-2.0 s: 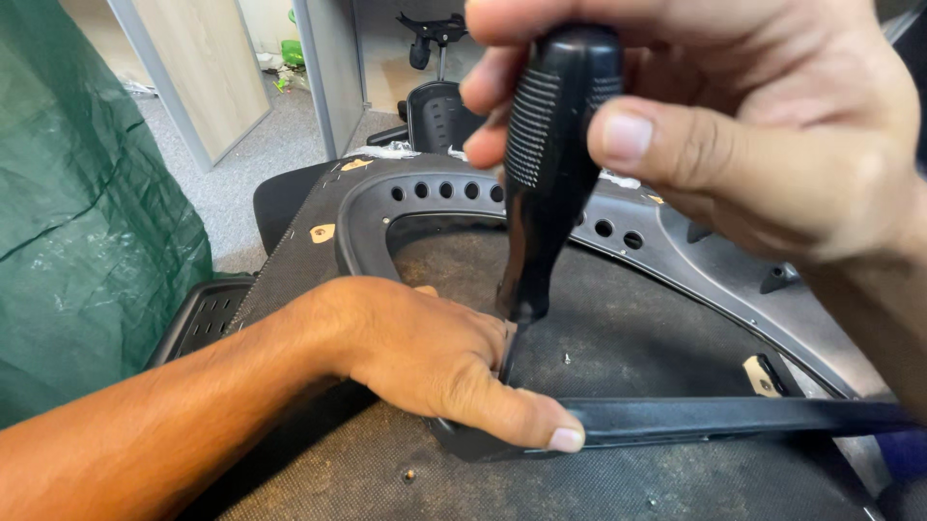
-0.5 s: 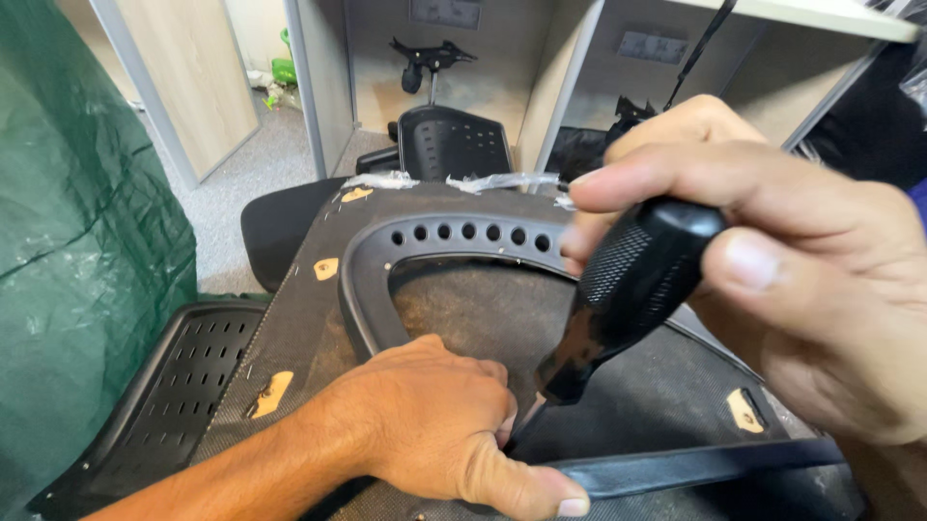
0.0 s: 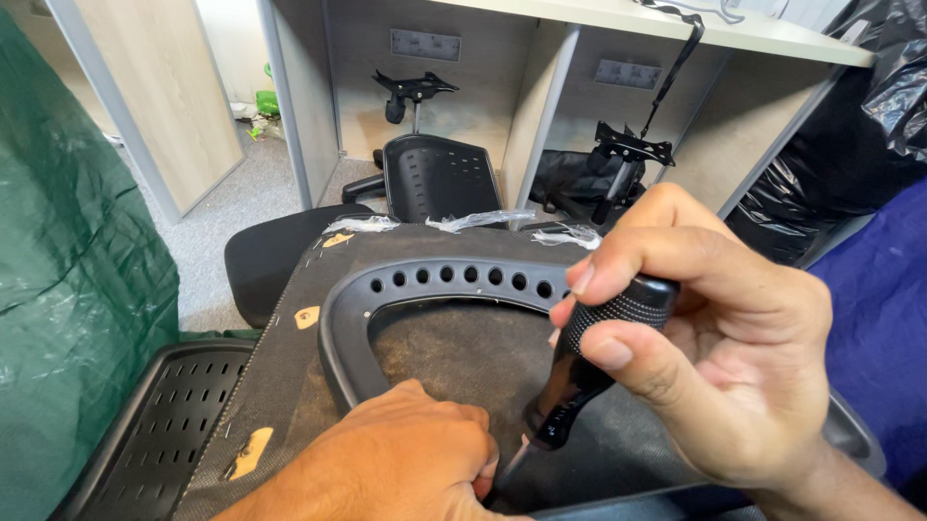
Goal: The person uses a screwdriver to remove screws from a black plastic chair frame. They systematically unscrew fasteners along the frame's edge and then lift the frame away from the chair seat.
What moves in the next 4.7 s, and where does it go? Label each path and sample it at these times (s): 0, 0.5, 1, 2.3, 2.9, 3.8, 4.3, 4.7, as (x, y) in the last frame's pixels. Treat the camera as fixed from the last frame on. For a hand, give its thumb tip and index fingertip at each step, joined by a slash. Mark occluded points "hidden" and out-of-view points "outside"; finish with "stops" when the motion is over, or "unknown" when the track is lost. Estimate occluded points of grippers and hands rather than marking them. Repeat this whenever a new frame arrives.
black-handled screwdriver: (587, 362) (542, 347) (550, 356) (540, 366) (533, 386) (542, 388) (530, 380) (545, 352)
black plastic chair frame: (529, 297) (487, 296) (497, 297) (445, 296) (435, 294) (489, 299) (449, 306) (492, 305)
left hand: outside/(463, 495) (495, 505)/(469, 483) (511, 510)/(457, 492) outside/(466, 488) (499, 516)/(437, 498) outside/(439, 512) outside/(435, 514) outside/(441, 513)
right hand: (592, 336)/(585, 295) (599, 274)/(516, 230) (536, 315)/(522, 250) (517, 380)/(500, 284) (563, 356)/(502, 276) (531, 349)/(533, 272) (570, 340)/(516, 230) (513, 349)/(526, 255)

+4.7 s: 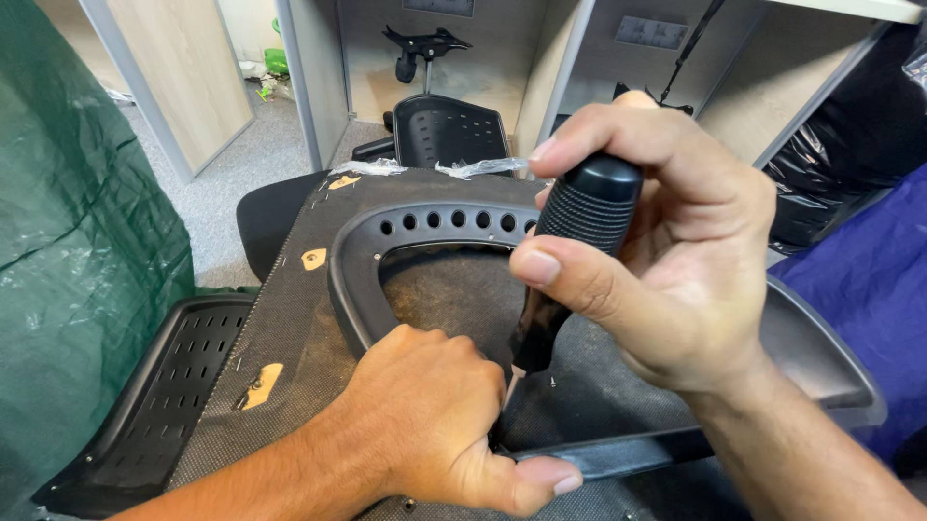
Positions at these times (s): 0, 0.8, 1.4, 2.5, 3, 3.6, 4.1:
black-handled screwdriver: (565, 260) (569, 283) (570, 290) (595, 306) (576, 274) (576, 271) (591, 270)
black plastic chair frame: (507, 237) (522, 238) (515, 238) (530, 243) (525, 243) (524, 244) (539, 247)
left hand: (563, 496)/(451, 435) (561, 490)/(435, 431) (561, 489)/(433, 437) (561, 488)/(437, 435) (563, 488)/(436, 429) (568, 490)/(443, 437) (457, 509)/(486, 430)
right hand: (533, 255)/(550, 162) (557, 216)/(558, 167) (545, 239)/(563, 176) (624, 334)/(618, 206) (626, 224)/(582, 121) (590, 252)/(573, 128) (603, 269)/(626, 105)

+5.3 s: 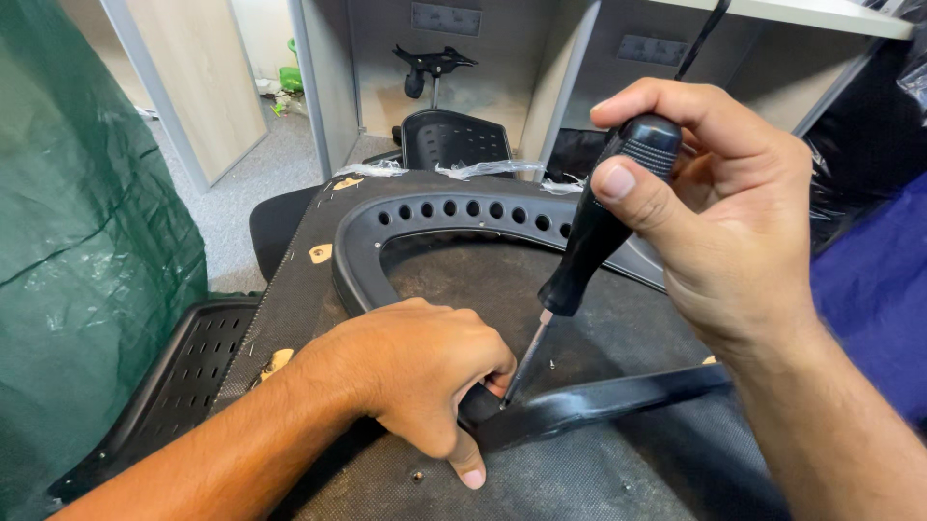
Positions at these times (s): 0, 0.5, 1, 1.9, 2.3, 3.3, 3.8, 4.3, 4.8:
black-handled screwdriver: (591, 246) (595, 241) (627, 209) (718, 164) (750, 178) (660, 224) (731, 161) (683, 143) (695, 176)
black plastic chair frame: (543, 239) (548, 237) (559, 242) (555, 221) (534, 223) (529, 237) (519, 241) (488, 295) (486, 295)
small metal screw: (552, 363) (552, 363) (552, 363) (552, 363) (552, 363) (565, 355) (597, 285) (590, 267) (582, 274)
left hand: (469, 491)/(485, 398) (469, 493)/(479, 399) (473, 490)/(483, 394) (511, 462)/(514, 382) (582, 487)/(568, 429) (510, 430)/(517, 373) (509, 476)/(509, 405) outside (572, 266)/(587, 231)
right hand: (597, 170)/(597, 115) (600, 188)/(602, 107) (655, 177)/(671, 60) (754, 136)/(796, 38) (774, 148)/(829, 45) (667, 192)/(683, 113) (758, 106)/(806, 33) (691, 92)/(721, 36) (711, 136)/(734, 107)

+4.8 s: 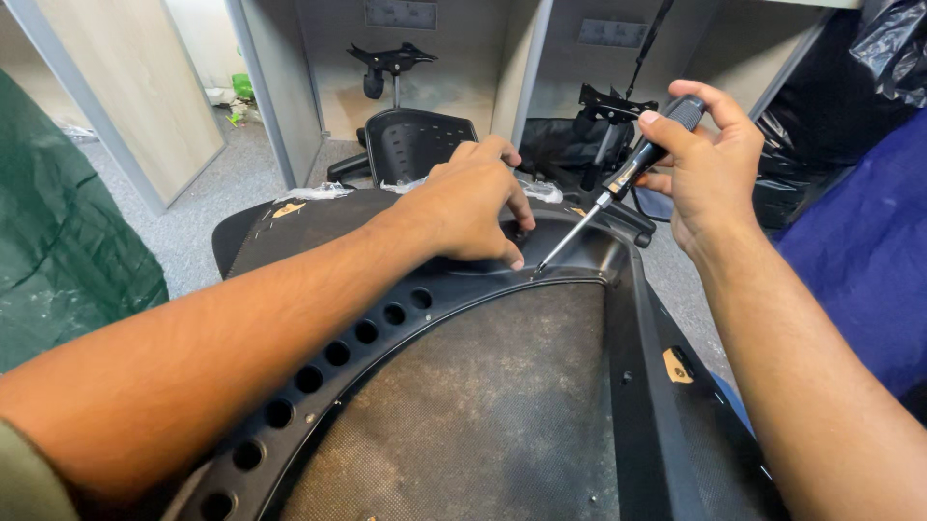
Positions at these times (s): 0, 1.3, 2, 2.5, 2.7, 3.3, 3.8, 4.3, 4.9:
black-handled screwdriver: (637, 162) (644, 157) (616, 134) (614, 142) (617, 144) (615, 149) (603, 143) (588, 125) (591, 136)
left hand: (516, 268)/(530, 230) (530, 277)/(521, 263) (534, 280)/(526, 258) (531, 284)/(525, 262) (525, 282)/(535, 246) (513, 283)/(532, 254) (524, 284)/(523, 266) (524, 280)/(524, 264) (519, 290)/(516, 258)
right hand: (647, 120)/(670, 87) (660, 119)/(691, 84) (611, 115)/(652, 33) (615, 122)/(654, 46) (622, 117)/(665, 38) (615, 123)/(654, 50) (607, 123)/(633, 36) (601, 95)/(595, 28) (602, 103)/(605, 40)

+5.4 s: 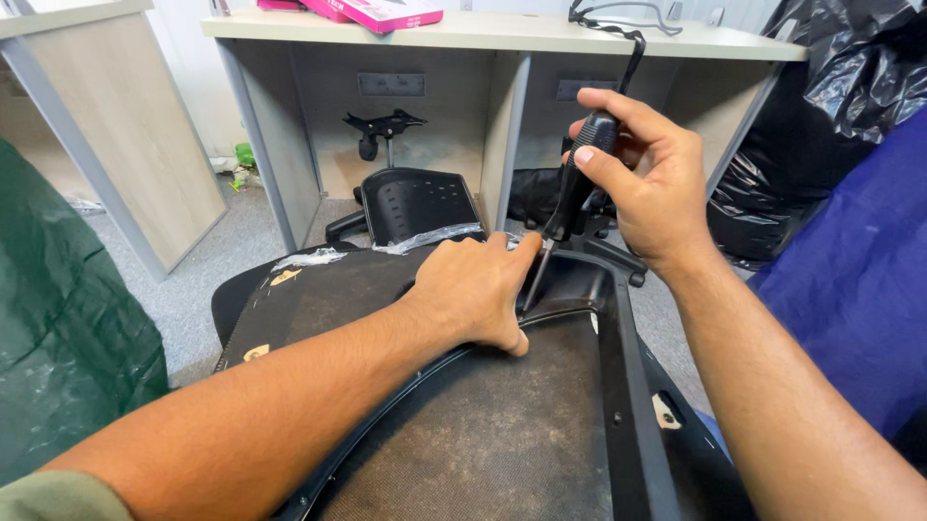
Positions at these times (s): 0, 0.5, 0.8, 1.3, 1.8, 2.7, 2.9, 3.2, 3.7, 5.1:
black-handled screwdriver: (575, 191) (566, 203) (574, 208) (566, 213) (561, 215) (564, 216) (563, 215) (568, 213) (559, 212) (566, 218)
left hand: (513, 352)/(526, 251) (517, 350)/(526, 261) (520, 348)/(520, 257) (521, 354)/(511, 272) stops
right hand: (582, 158)/(584, 101) (560, 173)/(561, 115) (579, 169)/(575, 118) (549, 175)/(558, 133) (545, 173)/(553, 137) (546, 172)/(553, 138) (563, 160)/(558, 136) (571, 177)/(568, 128) (569, 186)/(558, 135) (551, 171)/(562, 144)

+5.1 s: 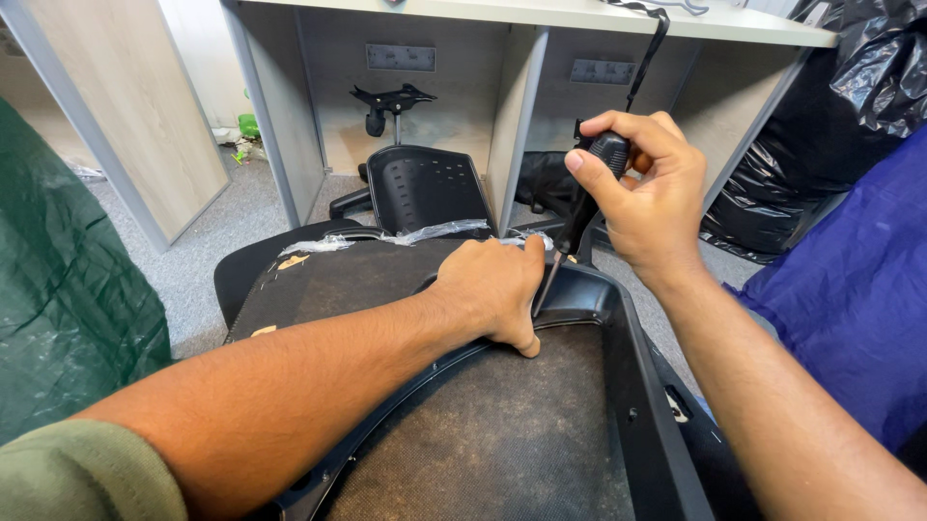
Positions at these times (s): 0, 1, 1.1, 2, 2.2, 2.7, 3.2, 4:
black-handled screwdriver: (584, 207) (588, 208) (587, 209) (591, 204) (587, 206) (578, 197) (563, 195) (576, 201)
left hand: (528, 355)/(521, 261) (502, 317)/(501, 285) (496, 307)/(505, 301) (458, 254)/(525, 279) (462, 257)/(522, 279) (460, 255)/(518, 284) stops
right hand: (571, 156)/(583, 129) (591, 171)/(582, 122) (586, 169)/(578, 121) (613, 157)/(600, 116) (581, 157)/(583, 130) (586, 169)/(577, 121) (569, 179)/(552, 116) (560, 160)/(568, 130)

